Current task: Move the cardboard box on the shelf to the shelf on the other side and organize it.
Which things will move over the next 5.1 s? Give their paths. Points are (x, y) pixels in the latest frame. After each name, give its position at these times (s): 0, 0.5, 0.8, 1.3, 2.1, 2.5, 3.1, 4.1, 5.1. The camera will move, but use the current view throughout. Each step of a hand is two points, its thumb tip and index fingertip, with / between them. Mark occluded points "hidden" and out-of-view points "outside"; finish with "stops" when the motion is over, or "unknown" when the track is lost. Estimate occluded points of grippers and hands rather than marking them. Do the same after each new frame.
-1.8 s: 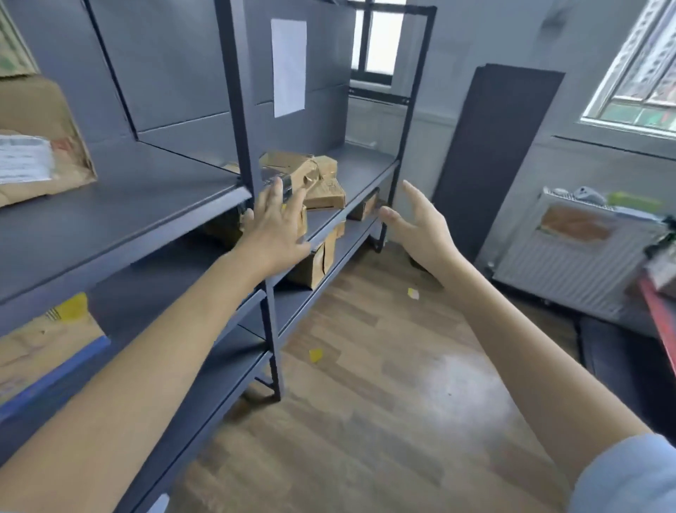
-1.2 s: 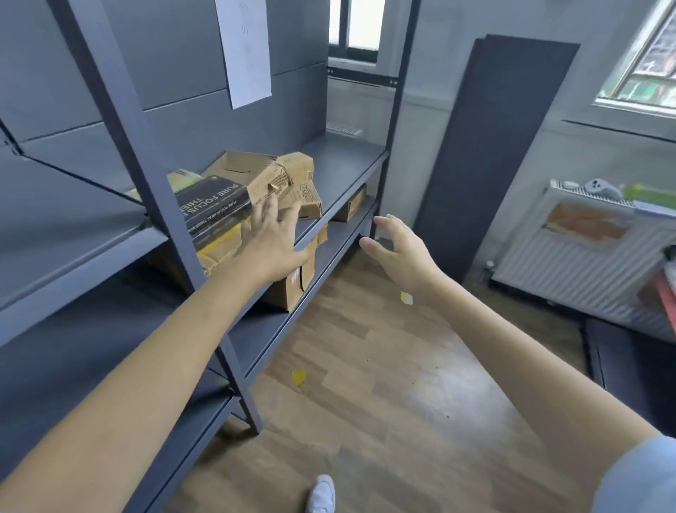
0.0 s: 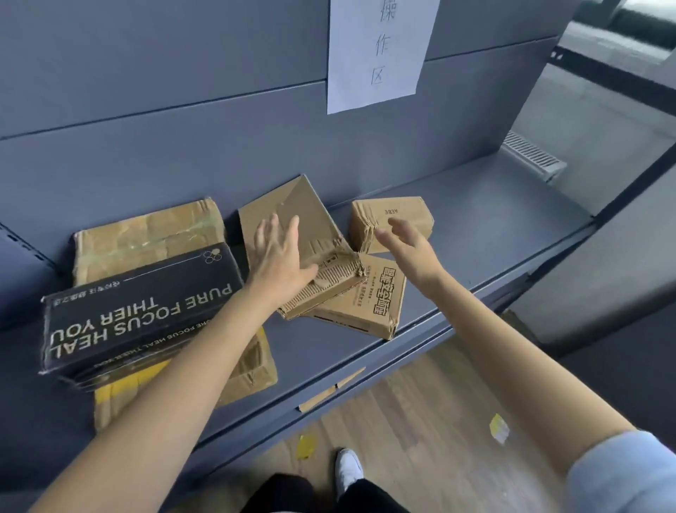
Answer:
large brown box with diagonal label and handwriting: (306, 241) (299, 233) (321, 231) (307, 233) (293, 245) (290, 242) (301, 271) outside hidden
flat brown box with bold black Chinese print: (365, 297) (365, 297) (365, 297) (365, 297) (373, 297) (373, 291) (434, 320) outside hidden
left hand: (316, 261)/(292, 209) (328, 264)/(298, 221) (323, 226)/(300, 201) (357, 241)/(270, 158) (315, 243)/(234, 178) (319, 252)/(240, 182) (250, 298)/(172, 233) unknown
right hand: (374, 226)/(386, 217) (350, 240)/(343, 253) (378, 220)/(357, 216) (377, 189)/(341, 183) (384, 301)/(398, 312) (381, 299)/(387, 308) (462, 346)/(455, 333) outside unknown

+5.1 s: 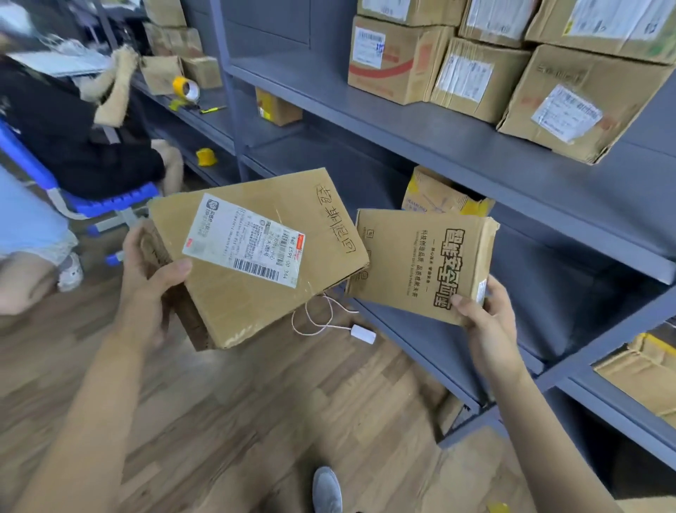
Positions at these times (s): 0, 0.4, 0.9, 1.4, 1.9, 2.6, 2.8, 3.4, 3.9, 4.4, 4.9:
large brown box with diagonal label and handwriting: (257, 257) (286, 162) (342, 98) (399, 85) (425, 92) (433, 70) (430, 64) (440, 67) (440, 67) (431, 58) (428, 56)
flat brown box with bold black Chinese print: (423, 264) (441, 166) (479, 141) (540, 156) (521, 122) stops
left hand: (189, 265)/(161, 215) (238, 145)/(215, 105) (281, 81)/(283, 63) (341, 64)/(354, 46) (369, 63)/(386, 38) (401, 82)/(407, 58) (403, 71)/(407, 48) (414, 68)/(406, 39) (415, 66)/(407, 37) (427, 107)/(437, 45) (428, 104)/(435, 45)
right hand: (452, 300)/(463, 271) (462, 201)/(479, 178) (469, 182)/(499, 172) (563, 173)/(572, 179) (537, 103)/(575, 94) (470, 134)/(507, 115) (476, 125)/(500, 108) (479, 122)/(503, 111) (478, 122)/(505, 112) (472, 117)/(523, 63) (474, 117)/(529, 69)

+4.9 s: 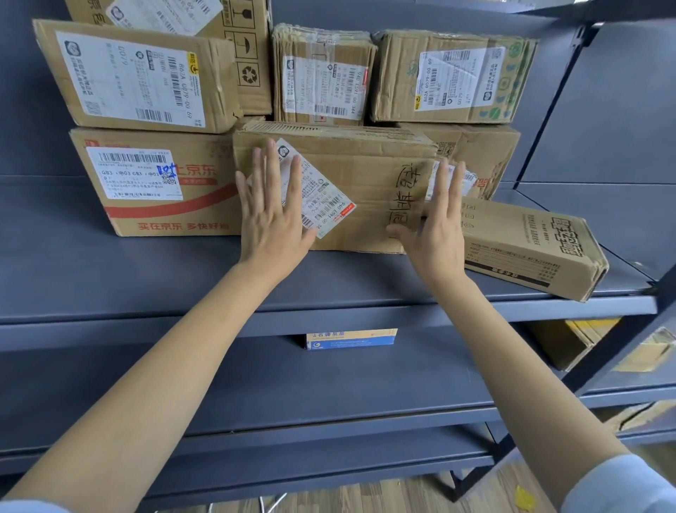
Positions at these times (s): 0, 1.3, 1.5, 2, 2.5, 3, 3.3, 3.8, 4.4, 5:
flat brown box with bold black Chinese print: (530, 249) (518, 225) (507, 238) (503, 244) (496, 221) (506, 237) (517, 215) (460, 112) (343, 86) (331, 80)
left hand: (313, 229)/(292, 155) (495, 250)/(474, 194) (484, 217)/(458, 195) (462, 220)/(437, 196) (459, 185)/(431, 161) (457, 234)/(438, 231) (466, 206)/(450, 195) (395, 69)/(378, 65) (277, 75)/(267, 60) (270, 72)/(252, 61)
right hand: (391, 226)/(444, 161) (577, 257)/(575, 193) (590, 219)/(650, 180) (570, 238)/(573, 237) (577, 204)/(573, 233) (583, 233)/(586, 251) (611, 200)/(612, 234) (587, 79)/(586, 127) (417, 75)/(433, 66) (392, 89)/(407, 61)

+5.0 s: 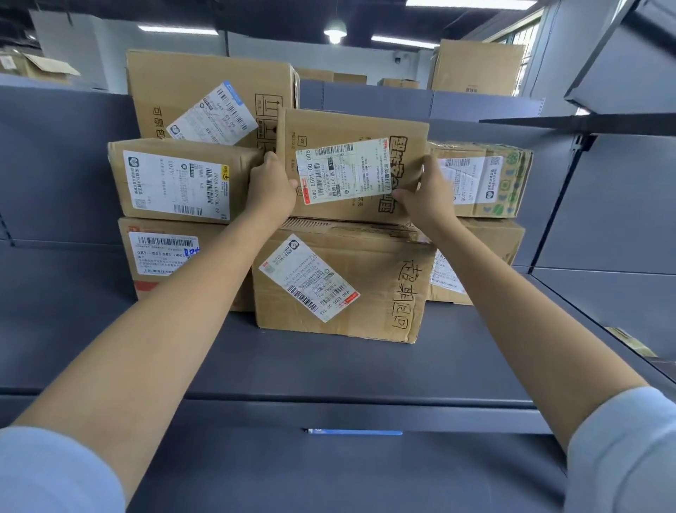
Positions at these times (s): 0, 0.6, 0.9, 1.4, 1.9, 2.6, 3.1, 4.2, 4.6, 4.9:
flat brown box with bold black Chinese print: (352, 167) (343, 168) (346, 168) (366, 166) (368, 165) (368, 165) hidden hidden hidden hidden
left hand: (290, 178)/(276, 167) (286, 182)/(273, 169) (294, 177)/(271, 154) (312, 172)/(300, 118) (427, 239)/(441, 204) outside outside outside outside outside
right hand: (398, 191)/(412, 169) (390, 189)/(402, 171) (385, 193)/(405, 171) (401, 178)/(436, 163) (493, 244)/(518, 227) outside outside outside outside outside

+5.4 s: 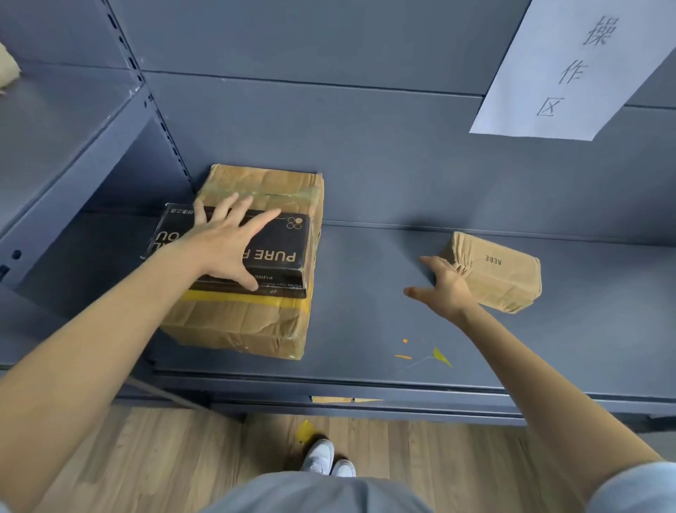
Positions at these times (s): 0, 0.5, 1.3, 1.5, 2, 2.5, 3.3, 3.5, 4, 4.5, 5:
black PURE FOCUS box: (235, 249) (275, 262) (345, 255) (338, 256) (265, 298) (120, 462) outside outside hidden outside outside
small crumpled brown box: (494, 272) (494, 272) (482, 277) (475, 274) (439, 289) (360, 376) outside outside outside outside outside
left hand: (260, 286)/(275, 204) (310, 292)/(313, 216) (381, 290)/(377, 217) (375, 288)/(367, 215) (326, 311)/(288, 227) (216, 448)/(162, 342) outside outside unknown
right hand: (405, 290)/(421, 259) (418, 289)/(432, 257) (467, 289)/(491, 253) (457, 284)/(490, 256) (426, 303)/(463, 264) (333, 404)/(378, 330) outside/(165, 444) outside/(43, 509) outside outside outside

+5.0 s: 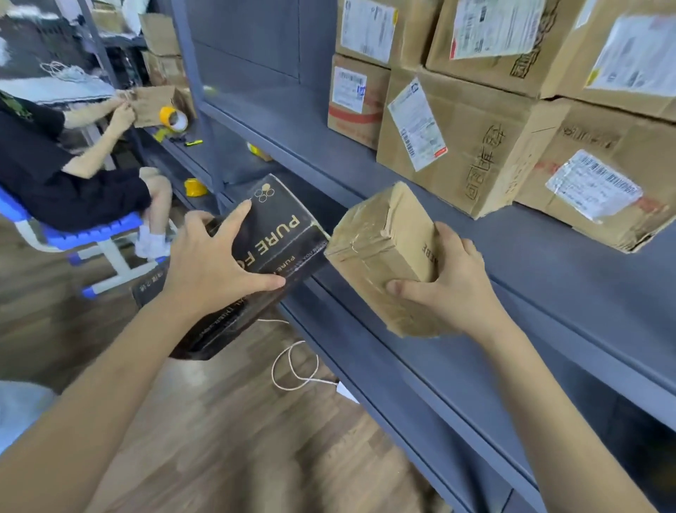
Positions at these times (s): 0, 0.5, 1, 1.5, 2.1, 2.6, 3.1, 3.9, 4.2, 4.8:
black PURE FOCUS box: (232, 267) (295, 168) (318, 160) (323, 127) (340, 171) (370, 179) (403, 104) (473, 35) (476, 36) (468, 33)
small crumpled brown box: (393, 260) (410, 174) (549, 234) (569, 243) stops
left hand: (287, 278)/(246, 199) (305, 183)/(317, 112) (322, 174)/(350, 101) (309, 101)/(340, 113) (287, 143)/(318, 133) (321, 154)/(332, 136) (345, 81)/(349, 66) (421, 28)/outside (421, 29)/(416, 0) (408, 60)/(392, 11)
right hand: (389, 287)/(424, 222) (397, 202)/(479, 155) (526, 232)/(600, 201) (421, 199)/(424, 198) (367, 212)/(393, 219) (420, 200)/(448, 174) (469, 128)/(502, 102) (523, 39)/outside (530, 42)/(611, 2) (518, 71)/(610, 49)

